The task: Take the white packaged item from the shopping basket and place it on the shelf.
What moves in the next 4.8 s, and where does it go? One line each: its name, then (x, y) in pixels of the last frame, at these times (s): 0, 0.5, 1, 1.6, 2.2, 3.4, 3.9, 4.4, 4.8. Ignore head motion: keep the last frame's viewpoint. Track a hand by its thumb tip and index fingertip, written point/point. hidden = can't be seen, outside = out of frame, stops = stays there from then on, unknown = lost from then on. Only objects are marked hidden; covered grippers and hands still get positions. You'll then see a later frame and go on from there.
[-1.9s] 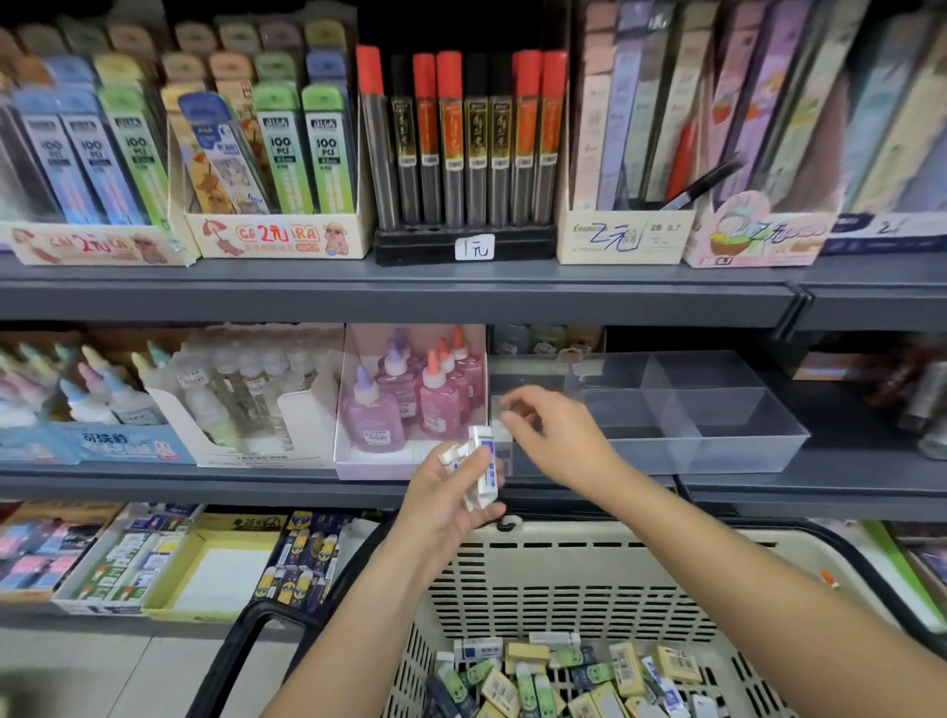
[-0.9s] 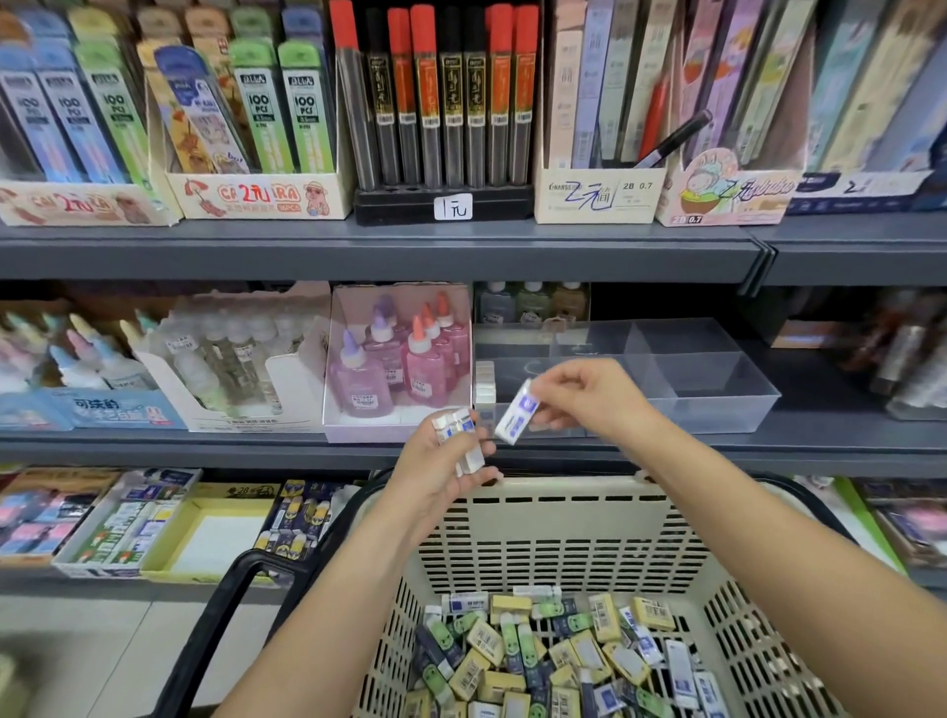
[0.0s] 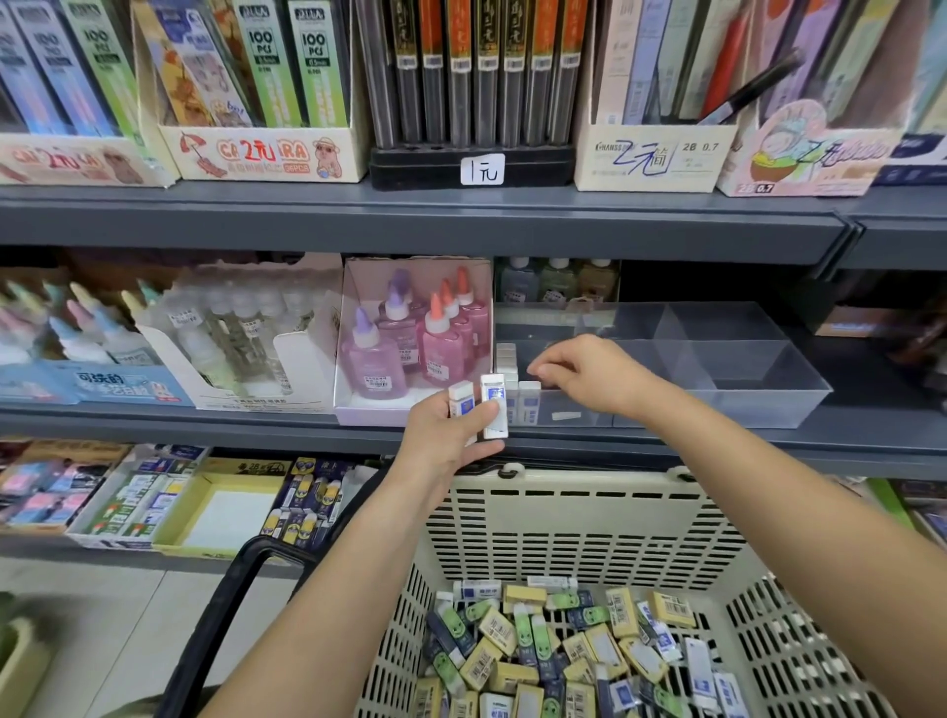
white eraser with blue label: (494, 406) (527, 402) (539, 381) (528, 378) hidden hidden hidden hidden hidden
white eraser with blue label: (462, 401) (482, 393) (479, 400) (460, 401) (516, 400) (530, 371) hidden hidden hidden
left hand: (497, 402)/(496, 392) (514, 387)/(524, 386) (508, 392)/(511, 389) (460, 401)/(474, 378) (516, 404)/(540, 390) (489, 406)/(489, 381) (484, 613)/(474, 579) (456, 654)/(453, 649) (450, 679)/(451, 679)
right hand: (535, 364)/(525, 371) (530, 368)/(531, 374) (554, 358)/(547, 363) (537, 367)/(525, 374) (527, 384)/(518, 380) (548, 352)/(542, 347) (529, 717)/(513, 664) outside/(504, 693) outside

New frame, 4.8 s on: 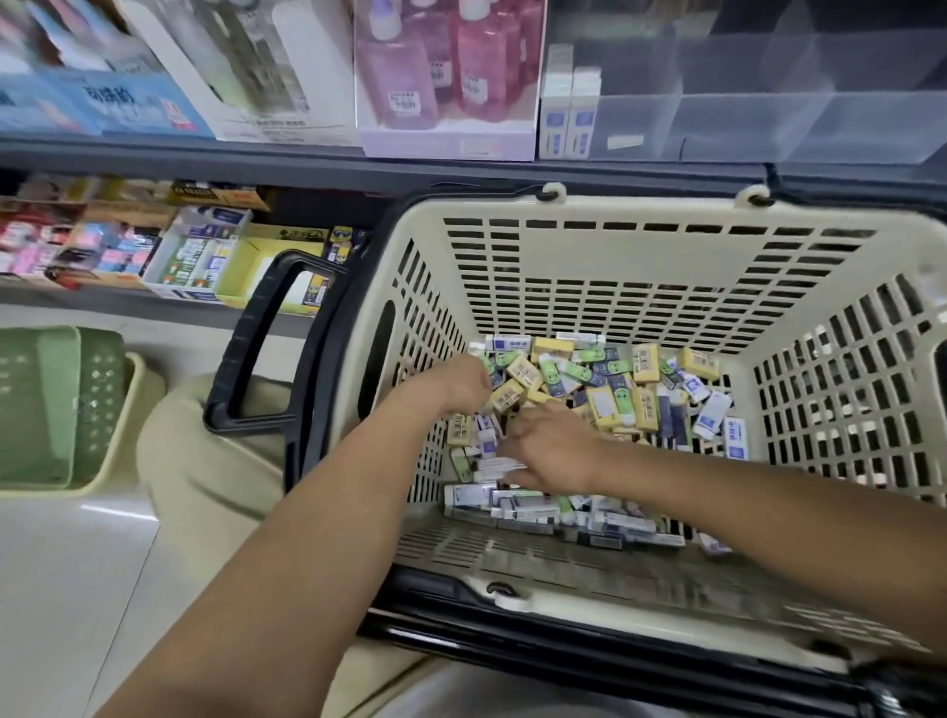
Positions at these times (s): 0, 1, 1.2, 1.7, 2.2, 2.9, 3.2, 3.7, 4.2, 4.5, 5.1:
bunch of white erasers: hidden (534, 432) (534, 406) (541, 378) (561, 389) (483, 411) (504, 402) (480, 400) (493, 407) (524, 406) (536, 413)
left hand: (478, 398)/(480, 401) (530, 431)/(527, 421) (541, 412)/(535, 402) (544, 384)/(545, 368) (569, 343)/(580, 369) (520, 405)/(505, 392) (544, 381)/(525, 387) (522, 387)/(492, 376) (533, 392)/(522, 396) (558, 403)/(547, 400) (573, 412)/(557, 401)
right hand: (500, 476)/(492, 448) (597, 422)/(618, 422) (584, 409)/(601, 414) (589, 387)/(591, 396) (567, 369)/(565, 377) (536, 481)/(555, 464) (530, 404)/(542, 411) (526, 453)/(519, 431) (538, 386)/(536, 378) (578, 399)/(577, 394) (636, 510)/(623, 472)

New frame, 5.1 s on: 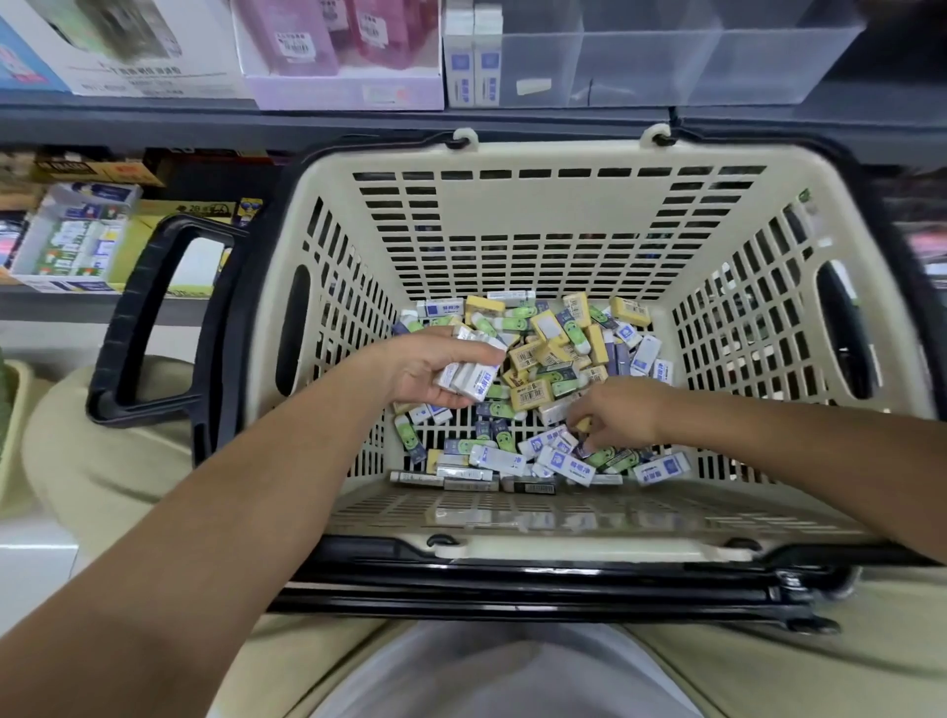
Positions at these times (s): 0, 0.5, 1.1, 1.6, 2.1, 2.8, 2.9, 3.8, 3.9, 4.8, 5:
bunch of white erasers: (471, 372) (471, 373) (470, 368) (481, 366) (508, 282) (442, 81) (430, 69) (411, 45) (411, 38) (447, 59) (409, 34)
white eraser with blue label: hidden hidden (557, 446) (550, 365) (582, 232) (555, 73) (546, 16) (489, 11) outside hidden hidden
left hand: (505, 365)/(492, 358) (505, 366)/(492, 356) (508, 363)/(492, 351) (522, 360)/(510, 350) (538, 281)/(543, 275) (479, 63)/(458, 35) (464, 53)/(441, 20) (445, 25)/outside (445, 20)/outside (488, 33)/(460, 5) outside
right hand: (575, 454)/(561, 422) (566, 484)/(560, 452) (561, 463)/(553, 433) (535, 390)/(533, 382) (544, 260)/(545, 257) (565, 57)/(563, 38) (567, 6)/outside outside outside outside outside

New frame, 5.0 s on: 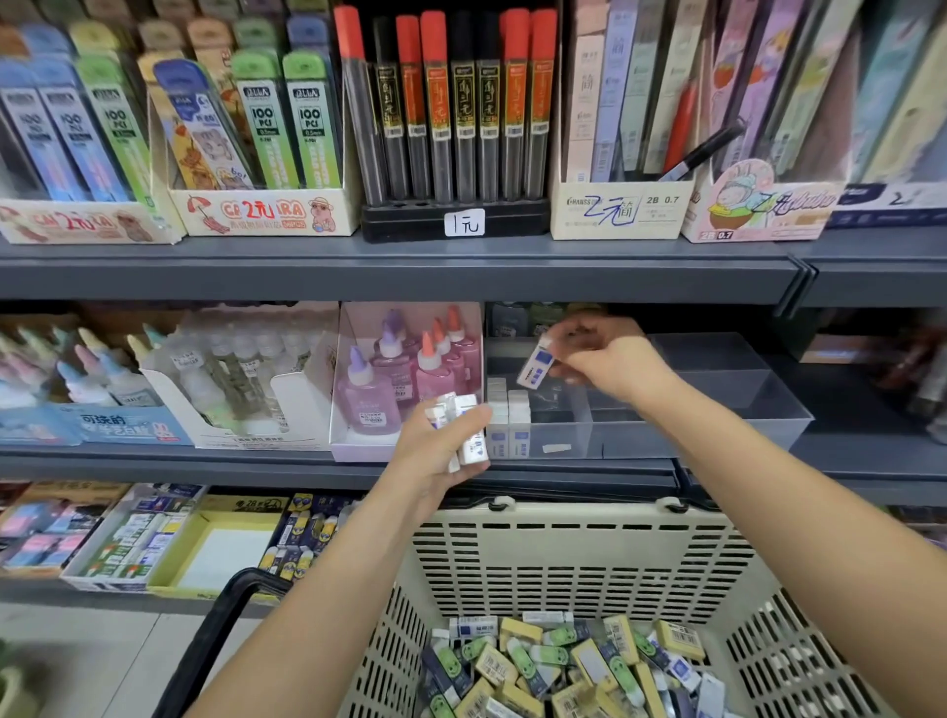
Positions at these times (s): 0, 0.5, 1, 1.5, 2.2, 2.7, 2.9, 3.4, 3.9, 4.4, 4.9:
bunch of white erasers: (462, 431) (457, 434) (476, 434) (454, 434) (452, 433) (451, 434) (462, 436) (508, 449) (476, 438) (477, 440) (497, 442)
white eraser with blue label: (537, 363) (517, 391) hidden hidden hidden hidden hidden hidden hidden hidden hidden
white eraser with blue label: hidden hidden hidden (539, 358) (518, 385) (519, 383) (517, 381) hidden hidden hidden hidden
white eraser with blue label: hidden hidden hidden hidden hidden hidden hidden (538, 446) (562, 392) (541, 437) (541, 437)
left hand: (488, 408)/(467, 400) (464, 414)/(461, 413) (497, 415)/(492, 406) (464, 421)/(457, 413) (460, 420)/(457, 413) (461, 419)/(457, 413) (467, 424)/(465, 410) (541, 444)/(534, 424) (493, 421)/(489, 414) (490, 437)/(497, 419) (530, 437)/(526, 424)
right hand: (546, 351)/(544, 345) (529, 381)/(517, 382) (498, 408)/(492, 410) (552, 356)/(550, 348) (529, 378)/(521, 378) (535, 386)/(535, 389) (535, 387)/(534, 387) (530, 413)/(530, 416) (567, 377)/(569, 375) (551, 401)/(536, 408) (535, 409)/(534, 416)

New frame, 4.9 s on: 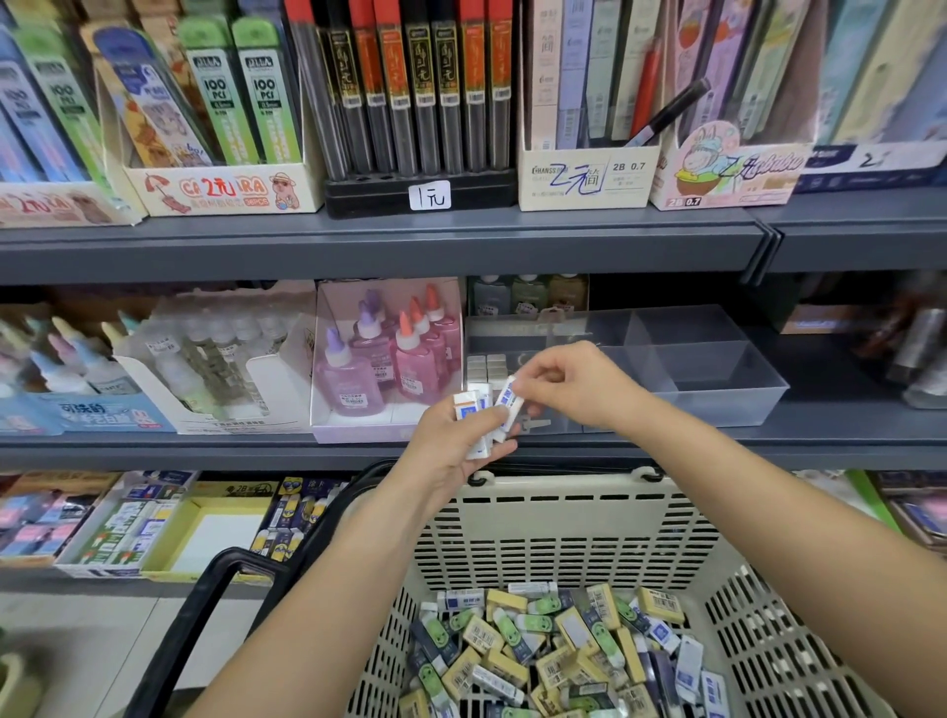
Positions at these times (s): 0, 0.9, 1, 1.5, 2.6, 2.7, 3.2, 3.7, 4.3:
bunch of white erasers: (475, 419) (449, 408) (450, 410) (457, 406) hidden hidden hidden hidden hidden
white eraser with blue label: (506, 406) (533, 359) (522, 374) (520, 387) (520, 387) (520, 387) hidden hidden hidden
white eraser with blue label: hidden hidden hidden hidden (531, 348) (530, 352) (520, 381) hidden hidden
white eraser with blue label: hidden hidden hidden hidden (452, 409) (447, 405) (457, 393) (499, 384) (520, 367)
left hand: (507, 412)/(504, 400) (451, 398)/(472, 388) (449, 402)/(472, 391) (462, 398)/(473, 390) (461, 393)/(476, 390) (450, 394)/(470, 385) (456, 400)/(467, 382) (512, 402)/(495, 375) (485, 416)/(457, 387)
right hand: (511, 385)/(510, 392) (534, 357)/(535, 342) (523, 371)/(520, 362) (518, 364)/(515, 366) (548, 329)/(538, 325) (540, 337)/(529, 333) (523, 369)/(512, 377) (499, 358)/(507, 385) (533, 359)/(520, 360)

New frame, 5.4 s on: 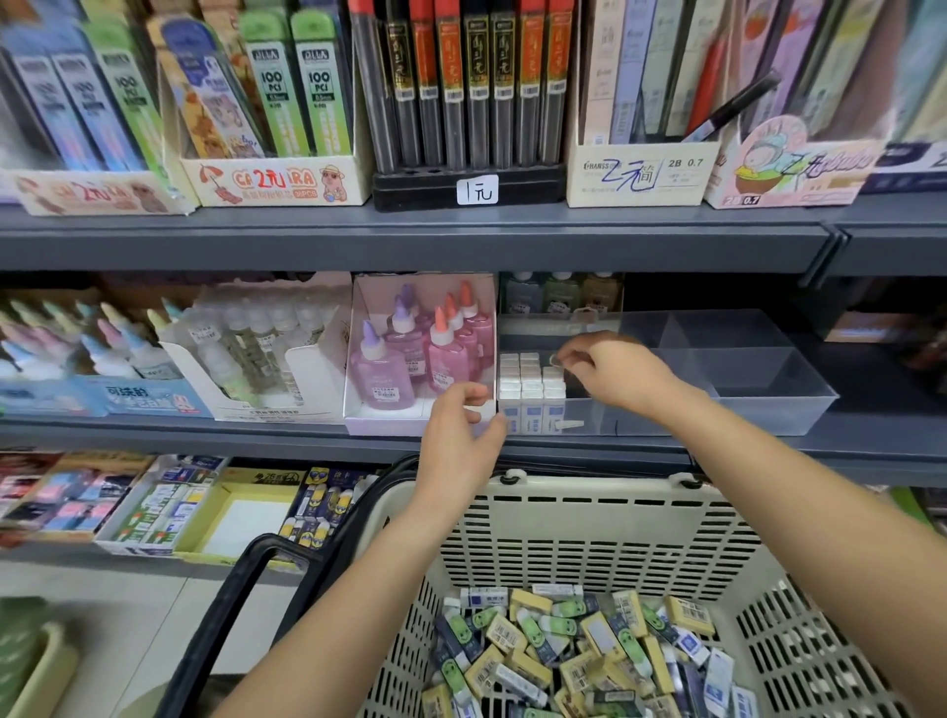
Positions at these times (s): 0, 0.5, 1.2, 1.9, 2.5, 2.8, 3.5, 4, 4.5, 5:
small bunch of white erasers: hidden hidden hidden (559, 678) (548, 701) (544, 684) (515, 698) (531, 659) (525, 676) (540, 643)
white eraser with blue label: hidden outside outside outside (572, 690) (554, 687) hidden hidden hidden hidden
white eraser with blue label: hidden outside outside outside outside outside outside (549, 669) hidden hidden
left hand: (502, 410)/(490, 388) (541, 605)/(530, 588) outside/(534, 711) (553, 685)/(557, 685) (558, 693)/(565, 679) (555, 678)/(549, 662) (532, 677)/(530, 669) (550, 643)/(543, 639) (547, 674)/(535, 652) (557, 629)/(553, 626)
right hand: (568, 356)/(555, 356) (599, 656)/(593, 651) outside outside outside/(587, 714) outside/(580, 715) outside (556, 695)/(557, 686) outside outside

